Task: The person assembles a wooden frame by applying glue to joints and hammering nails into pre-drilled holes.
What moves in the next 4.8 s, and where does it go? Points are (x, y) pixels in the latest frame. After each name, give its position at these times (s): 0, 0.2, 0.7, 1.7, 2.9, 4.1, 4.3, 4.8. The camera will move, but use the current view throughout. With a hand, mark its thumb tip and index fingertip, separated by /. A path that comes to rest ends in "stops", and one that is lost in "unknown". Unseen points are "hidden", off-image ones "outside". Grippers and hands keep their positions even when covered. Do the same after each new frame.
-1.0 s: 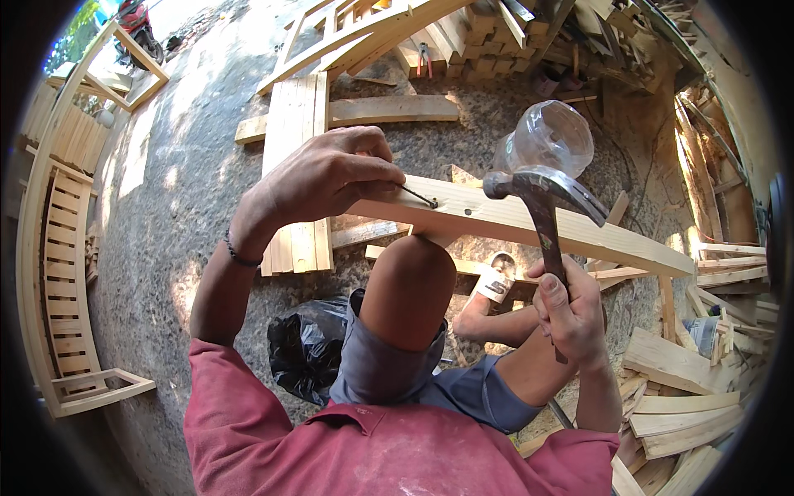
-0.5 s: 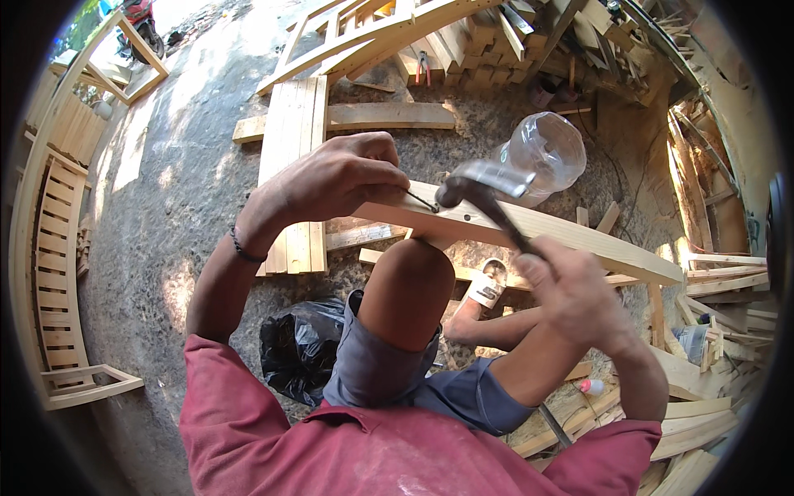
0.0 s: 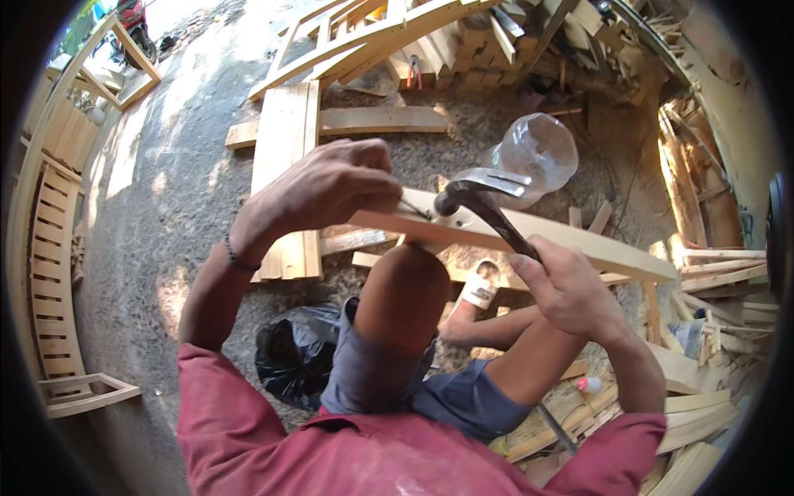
claw hammer: (489, 211) (601, 156) (576, 194) (502, 252) (584, 365) hidden hidden hidden
wooden frame: (521, 232) (510, 222) (515, 224) (545, 232) (580, 240) (662, 298) (619, 350) (588, 250)
long dark nail: (414, 208) (418, 192) (445, 206) (444, 210) hidden hidden hidden (252, 71)
left hand: (385, 201)/(400, 192) (388, 183)/(405, 174) (418, 198)/(429, 189) (416, 196)/(428, 190) (575, 184)/(547, 184) (710, 226)/(696, 181) (713, 103)/(681, 39) (250, 76)/(320, 72)
right hand: (512, 259)/(520, 258) (606, 217)/(581, 234) (584, 244)/(564, 262) (529, 301)/(531, 292) (563, 381)/(548, 379) (581, 391)/(570, 392) (656, 360)/(642, 343) (670, 371)/(672, 328)

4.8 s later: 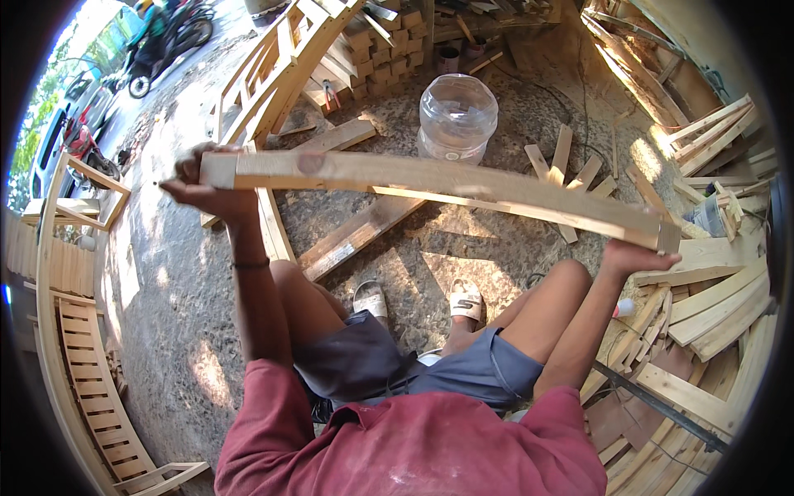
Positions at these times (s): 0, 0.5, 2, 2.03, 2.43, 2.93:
wooden frame: (434, 182) (445, 248) (286, 205) (278, 204) (92, 178) (124, 125)
long dark nail: (159, 184) (164, 259) (211, 167) (212, 165) (142, 152) (78, 143)
left hand: (160, 186)/(197, 163) (161, 230)/(191, 229) (215, 220)/(248, 189) (211, 215)/(240, 183) (78, 172)/(135, 175) (79, 158)/(121, 141)
right hand: (676, 260)/(653, 214) (655, 327)/(635, 257) (587, 348)/(529, 141) (568, 299)/(535, 124) unknown

